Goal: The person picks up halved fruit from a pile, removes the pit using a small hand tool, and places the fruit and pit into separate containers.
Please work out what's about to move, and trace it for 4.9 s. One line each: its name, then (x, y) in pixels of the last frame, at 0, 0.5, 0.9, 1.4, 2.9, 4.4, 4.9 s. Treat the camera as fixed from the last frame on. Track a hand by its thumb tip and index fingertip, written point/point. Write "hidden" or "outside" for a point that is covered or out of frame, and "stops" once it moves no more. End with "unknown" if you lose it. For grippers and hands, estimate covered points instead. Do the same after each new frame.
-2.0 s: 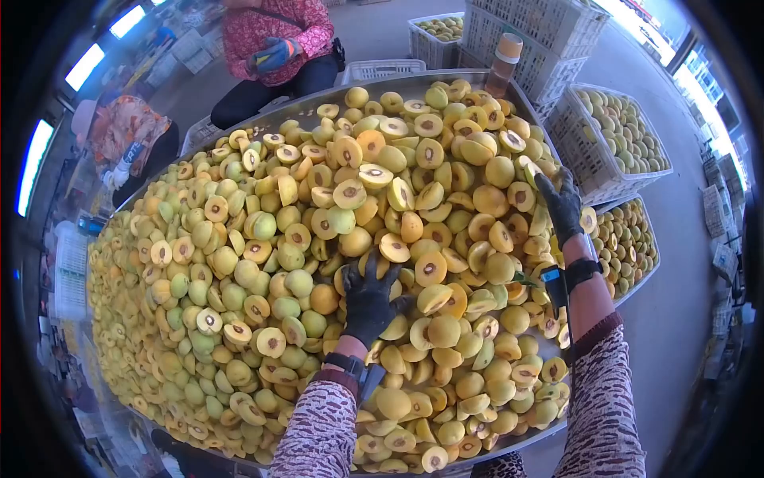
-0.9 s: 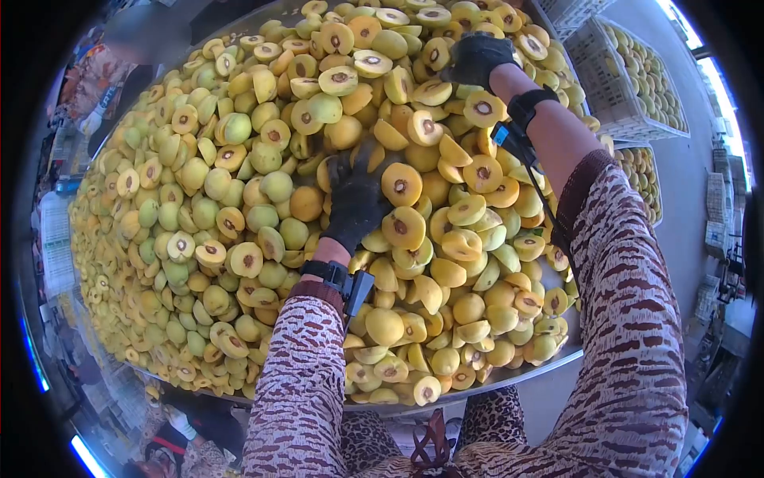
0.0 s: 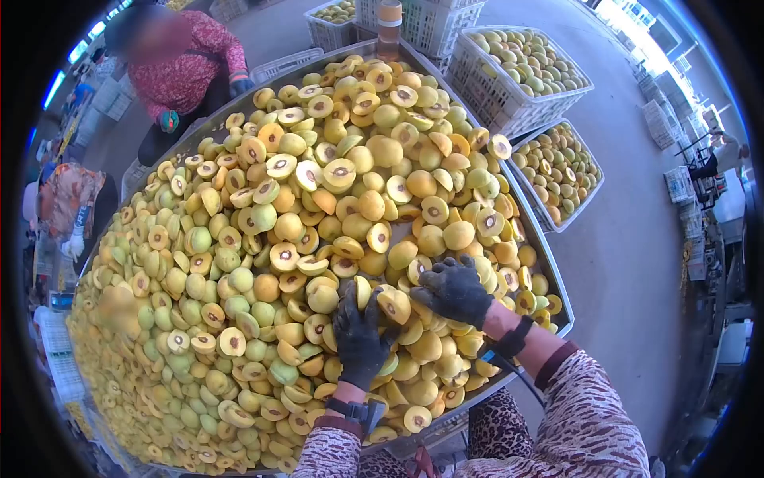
left hand: (396, 326)/(377, 292) (392, 311)/(379, 273) (381, 301)/(379, 270) (232, 390)/(223, 380) (266, 390)/(240, 374) (340, 416)/(316, 402) (221, 447)/(207, 443)
right hand: (420, 286)/(434, 283) (450, 142)/(465, 125) (410, 284)/(422, 277) (279, 329)/(256, 296) (252, 350)/(245, 325) (238, 356)/(232, 347) (215, 394)/(207, 390)

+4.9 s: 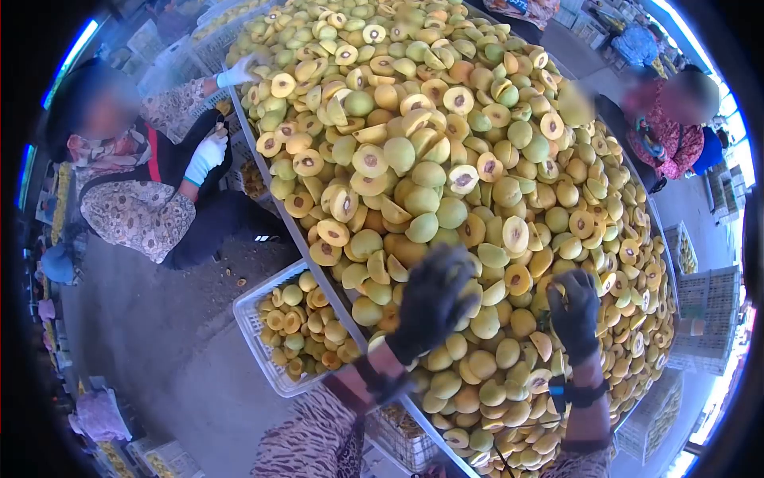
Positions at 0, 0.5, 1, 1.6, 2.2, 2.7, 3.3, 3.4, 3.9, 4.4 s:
white plastic crate of pitted peach halves: (298, 329) (298, 329) (298, 329) (298, 329) (284, 331) (299, 325) (317, 318) (317, 317) (319, 314) (310, 307)
left hand: (478, 297)/(471, 267) (442, 162)/(440, 124) (535, 337)/(549, 305) (261, 341)/(256, 346) (266, 347)/(260, 351) unknown
right hand: (553, 294)/(558, 284) (446, 155)/(461, 119) (533, 321)/(541, 298) (380, 461)/(389, 455) (390, 410)/(390, 418) unknown

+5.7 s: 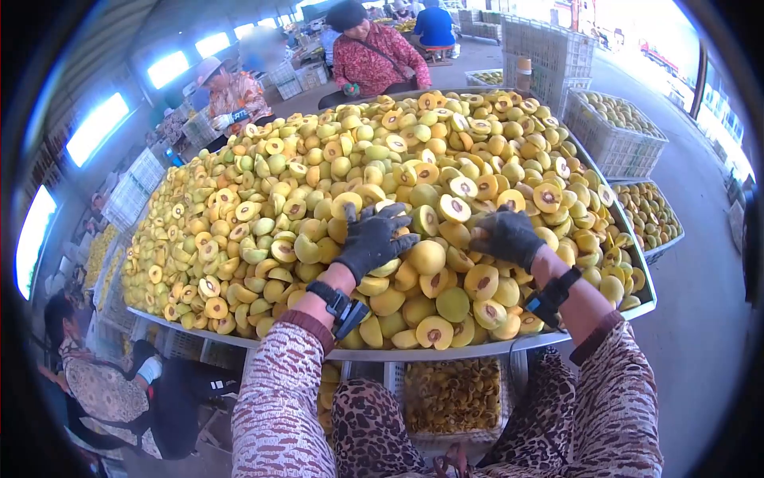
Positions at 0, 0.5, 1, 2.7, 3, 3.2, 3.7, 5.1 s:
wooden-handled pitting tool: (480, 233) (500, 247) (565, 194) (547, 270) (516, 357) (518, 406) (511, 424) (463, 435)
yellow peach half: (434, 333) (434, 333) (434, 333) (434, 333) (420, 362) (441, 372) (449, 386) (443, 403)
left hand: (415, 244)/(404, 219) (409, 302)/(395, 271) (409, 298)/(395, 269) (471, 401)/(449, 350) (406, 385)/(440, 370) (408, 394)/(442, 375) (426, 408)/(460, 392) (417, 418)/(449, 399)
right hand: (474, 239)/(482, 237) (500, 248)/(505, 241) (554, 224)/(558, 218) (536, 277)/(541, 269) (494, 376)/(500, 366) (508, 416)/(505, 408) (504, 434)/(491, 433) (458, 449)/(468, 441)

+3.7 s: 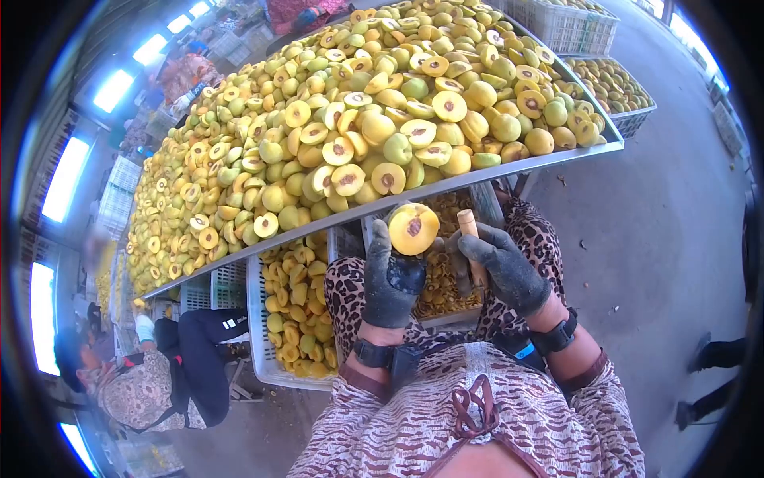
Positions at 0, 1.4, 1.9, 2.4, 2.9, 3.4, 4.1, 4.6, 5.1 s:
wooden-handled pitting tool: (469, 233) (427, 259) (419, 253) (415, 261) (418, 268) (402, 296) (415, 280) (422, 272) (453, 215)
yellow peach half: (413, 228) (413, 248) (406, 235) (414, 231) (416, 241) (401, 266) (379, 277) hidden hidden
left hand: (377, 228)/(412, 214) (373, 242)/(400, 221) (348, 229)/(382, 213) (359, 221)/(395, 222) (368, 227)/(395, 234) (347, 251)/(388, 259) (326, 262)/(358, 265) (327, 227)/(312, 214) (397, 194)/(380, 171)
right hand: (464, 243)/(453, 250) (426, 276)/(435, 267) (415, 270)/(424, 260) (410, 275)/(404, 261) (412, 281)/(410, 270) (398, 300)/(406, 320) (367, 309)/(349, 302) (415, 282)/(424, 283) (441, 228)/(443, 229)

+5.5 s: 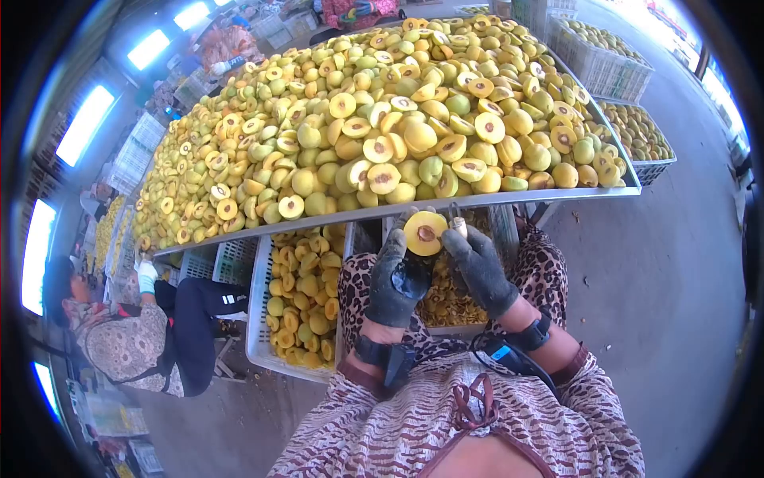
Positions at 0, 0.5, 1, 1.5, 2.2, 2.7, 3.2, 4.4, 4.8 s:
wooden-handled pitting tool: (458, 225) (450, 257) (429, 265) (436, 257) (415, 306) (439, 280) (458, 259) (459, 261) (452, 276)
yellow peach half: (425, 233) (422, 246) (414, 254) (429, 241) (427, 293) hidden hidden hidden hidden
yellow peach half: (383, 178) (383, 178) (383, 178) (383, 178) (383, 178) (383, 178) (390, 171) (444, 250) (445, 258)
left hand: (399, 233)/(419, 211) (403, 239)/(424, 218) (378, 231)/(410, 229) (395, 218)/(428, 224) (406, 267)/(433, 274) (355, 202)/(341, 186) (400, 186)/(385, 163) (412, 231)/(439, 223) (412, 230)/(442, 237)
right hand: (443, 238)/(441, 240) (444, 275)/(453, 273) (421, 282)/(428, 270) (429, 270)/(427, 267) (405, 320)/(396, 327) (438, 295)/(445, 289) (445, 273)/(451, 271) (453, 280)/(449, 268) (433, 291)/(432, 284)

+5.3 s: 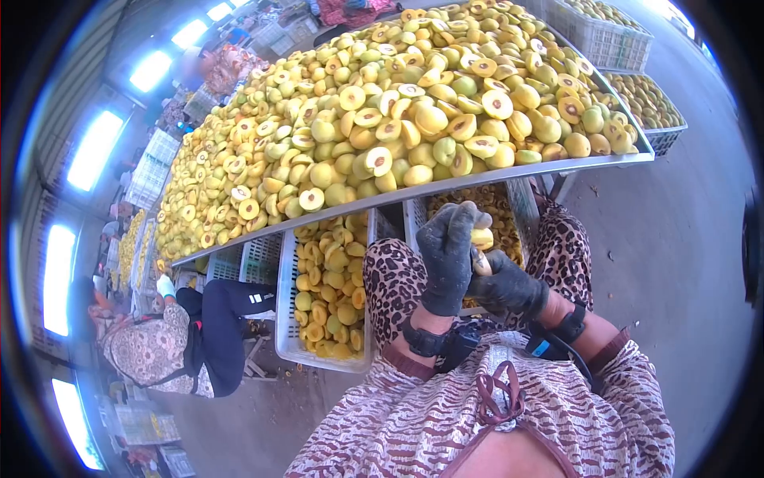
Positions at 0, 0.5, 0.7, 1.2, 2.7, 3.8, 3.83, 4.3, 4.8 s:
wooden-handled pitting tool: (480, 262) (484, 268) (477, 244) (491, 212) (462, 246) (465, 206) (460, 203) (481, 203) (495, 263)
yellow peach half: (418, 177) (418, 177) (424, 174) (441, 165) (411, 228) hidden hidden hidden hidden
yellow peach half: hidden hidden hidden hidden (412, 174) (384, 128) (397, 139) (470, 184) (357, 234)
left hand: (460, 206)/(474, 217) (339, 208)/(335, 207) (436, 134)/(432, 103) (414, 137)/(445, 142) (363, 210)/(410, 199) (382, 122)/(385, 111) (381, 128)/(392, 119) (474, 180)/(474, 166) (339, 237)/(325, 218)
right hand: (460, 283)/(454, 279) (491, 270)/(501, 271) (474, 256)/(479, 257) (481, 226)/(481, 222) (447, 283)/(445, 282) (453, 221)/(458, 219) (450, 218)/(455, 217) (472, 213)/(472, 215) (500, 266)/(509, 263)

